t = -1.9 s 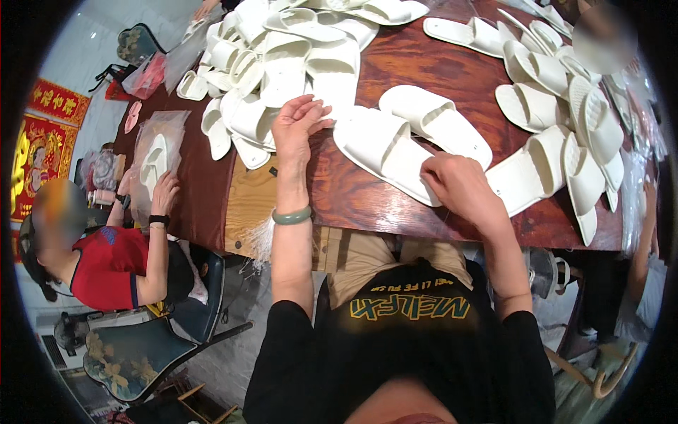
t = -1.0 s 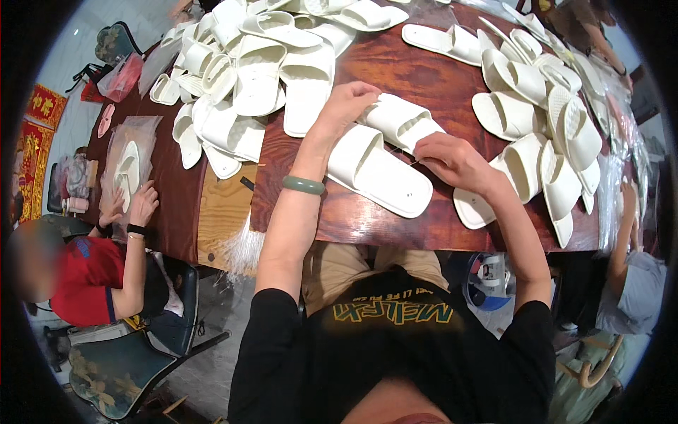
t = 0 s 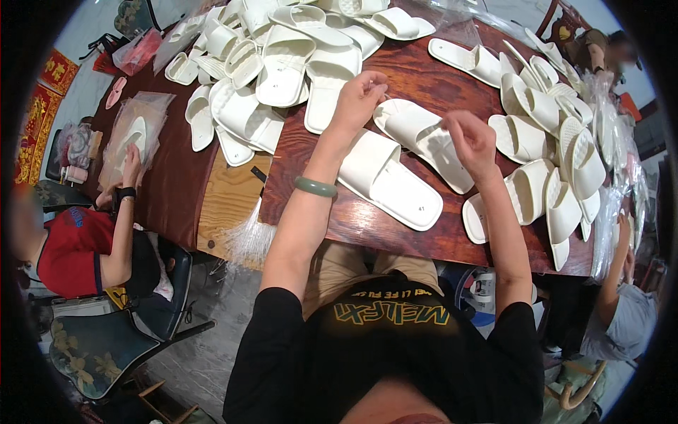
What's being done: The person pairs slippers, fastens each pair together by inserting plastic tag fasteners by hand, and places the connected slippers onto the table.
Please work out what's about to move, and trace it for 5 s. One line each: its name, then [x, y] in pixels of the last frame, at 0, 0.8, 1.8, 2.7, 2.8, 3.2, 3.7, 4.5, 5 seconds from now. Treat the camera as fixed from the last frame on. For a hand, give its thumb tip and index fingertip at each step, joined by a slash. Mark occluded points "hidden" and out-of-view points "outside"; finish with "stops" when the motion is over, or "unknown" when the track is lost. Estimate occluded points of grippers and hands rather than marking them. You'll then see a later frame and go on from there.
left hand: [385, 87]/[387, 81] [359, 81]/[368, 76] [363, 91]/[376, 86] [374, 105]/[375, 86] [379, 102]/[379, 85] [381, 99]/[383, 103] [369, 84]/[372, 84] [379, 92]/[384, 89] [382, 96]/[387, 92]
right hand: [440, 128]/[439, 119] [393, 94]/[383, 93] [380, 107]/[377, 106] [383, 102]/[379, 98] [385, 101]/[380, 98] [392, 98]/[387, 99] [403, 88]/[393, 80] [391, 97]/[388, 97] [389, 96]/[387, 98]

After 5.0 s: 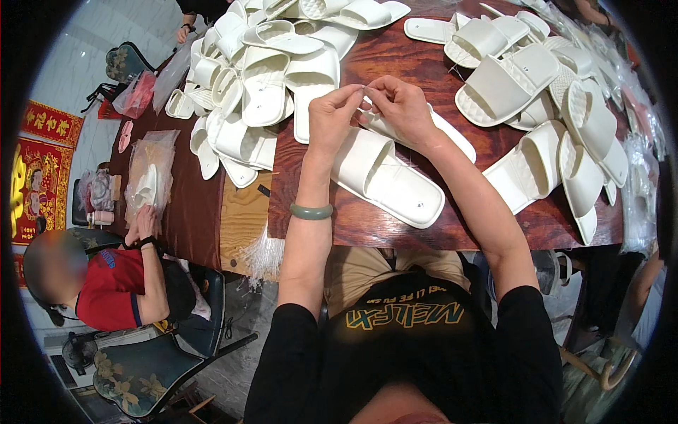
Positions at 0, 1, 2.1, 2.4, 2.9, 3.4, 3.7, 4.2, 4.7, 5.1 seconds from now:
white slide slipper: [387, 178] [387, 178] [387, 178] [387, 178] [385, 181] [236, 226] [204, 236] [149, 270] stops
white slide slipper: [429, 130] [429, 130] [429, 130] [429, 130] [413, 132] [249, 172] [195, 196] [156, 251] stops
white slide slipper: [506, 85] [506, 85] [506, 85] [506, 85] [506, 85] [506, 85] [506, 85] [498, 74] [366, 145] [377, 162]
white slide slipper: [485, 39] [485, 39] [485, 39] [485, 39] [485, 39] [485, 39] [475, 44] [459, 53] [362, 67] [415, 116]
left hand: [360, 92]/[365, 86] [360, 93]/[367, 89] [286, 84]/[291, 79] [152, 152]/[148, 132] [388, 141]/[386, 139] [195, 188]/[197, 187] [175, 214]/[176, 214] [196, 209]/[188, 198] [201, 222]/[208, 222] [175, 420]/[199, 414]
right hand: [368, 90]/[368, 92] [368, 92]/[368, 94] [393, 69]/[392, 71] [400, 56]/[394, 58] [423, 51]/[417, 51] [392, 63]/[390, 64] [443, 27]/[475, 27] [457, 53]/[466, 54] [362, 96]/[356, 96] [408, 122]/[399, 122]

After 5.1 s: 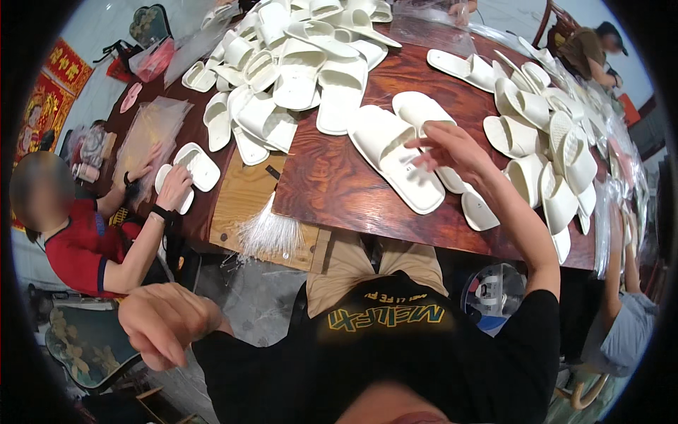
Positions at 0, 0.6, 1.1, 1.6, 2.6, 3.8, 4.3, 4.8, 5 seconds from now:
thin plastic tag fastener: hidden [431, 185] [369, 115] [376, 116] [371, 99] [377, 103] [372, 105] [358, 109] [355, 108]
left hand: [150, 370]/[185, 367] [399, 136]/[422, 153] [365, 112]/[365, 111] [364, 123]/[378, 114] [366, 106]/[367, 101] [372, 106]/[376, 97] [367, 106]/[373, 99] [349, 99]/[352, 97] [343, 97]/[346, 96]
right hand: [427, 129]/[417, 131] [456, 219]/[445, 215] [450, 178]/[447, 177] [409, 143]/[411, 147] [462, 169]/[458, 153] [452, 137]/[456, 121] [460, 137]/[463, 119] [471, 135]/[478, 121] [473, 135]/[480, 120]

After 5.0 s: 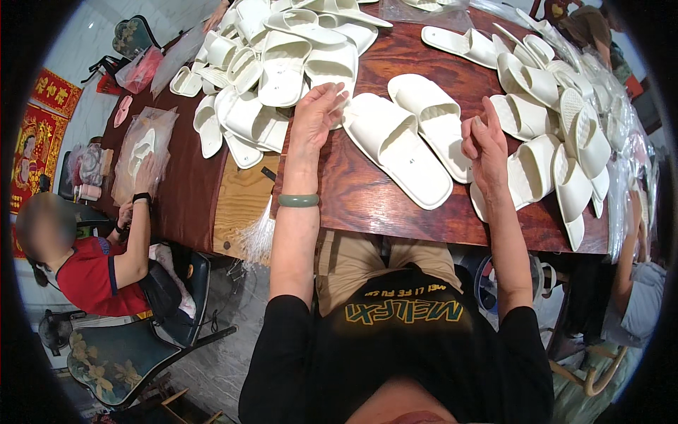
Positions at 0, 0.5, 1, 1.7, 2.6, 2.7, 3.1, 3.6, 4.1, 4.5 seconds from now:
white slide slipper: [431, 123] [431, 123] [431, 123] [431, 111] [456, 107] stops
thin plastic tag fastener: [345, 99] [391, 79] [407, 82] [407, 80] [380, 77] [379, 80] stops
left hand: [331, 87]/[334, 87] [389, 78]/[388, 78] [408, 84]/[397, 96] [407, 80]/[412, 81] [360, 80]/[369, 71] [361, 79]/[371, 73] [374, 86]/[384, 87] [377, 91]/[383, 91] [369, 80]/[375, 80] [373, 83]/[379, 82]
right hand: [478, 119]/[483, 100] [452, 130]/[447, 127] [456, 143]/[456, 146] unknown

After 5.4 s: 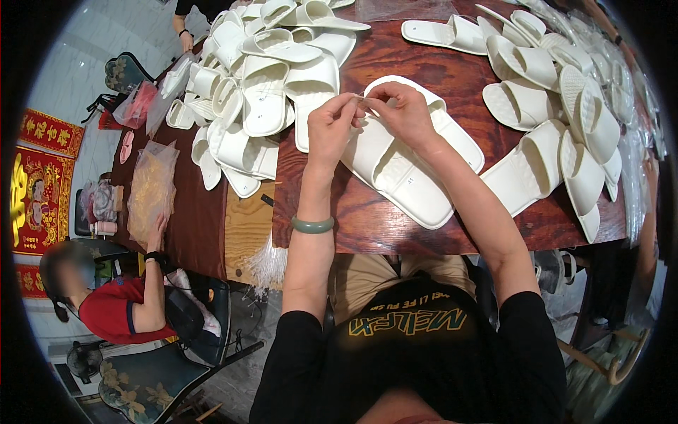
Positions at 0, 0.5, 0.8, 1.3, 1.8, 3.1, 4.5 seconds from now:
white slide slipper: [397, 174] [397, 174] [397, 174] [397, 174] [392, 175] [207, 229] [207, 229]
white slide slipper: [433, 121] [433, 121] [433, 121] [433, 121] [410, 131] [215, 192] [215, 192]
left hand: [355, 101]/[361, 97] [354, 102]/[362, 98] [356, 102]/[362, 98] [320, 94]/[321, 75] [394, 145]/[393, 141] [160, 188]/[160, 178] [339, 214]/[337, 208]
right hand: [366, 102]/[369, 101] [368, 102]/[369, 99] [366, 104]/[366, 100] [422, 31]/[404, 31] [630, 204]/[602, 153] [601, 195]/[605, 181] [617, 127]/[614, 132]

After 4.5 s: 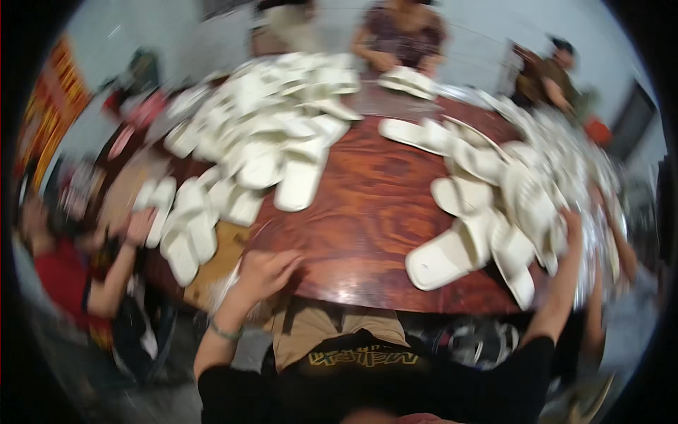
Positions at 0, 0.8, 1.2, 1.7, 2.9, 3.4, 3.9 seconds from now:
white slide slipper: hidden [369, 190] [330, 201] [358, 199] [324, 199] [312, 232] [312, 232]
white slide slipper: hidden [407, 245] [345, 242] [391, 226] [377, 208] [378, 225] [374, 223]
thin plastic tag fastener: hidden hidden hidden hidden hidden [297, 241] [344, 267]
left hand: [297, 262]/[297, 257] [292, 276]/[291, 273] [262, 286]/[261, 283] [339, 200]/[317, 187] [317, 203]/[314, 205] [302, 243]/[300, 249] [321, 251]/[334, 245]
right hand: [562, 208]/[559, 213] [427, 229]/[428, 205] [378, 221]/[381, 216] [359, 280]/[353, 247] [376, 213]/[373, 194] [386, 218]/[370, 192] [372, 293]/[361, 293]

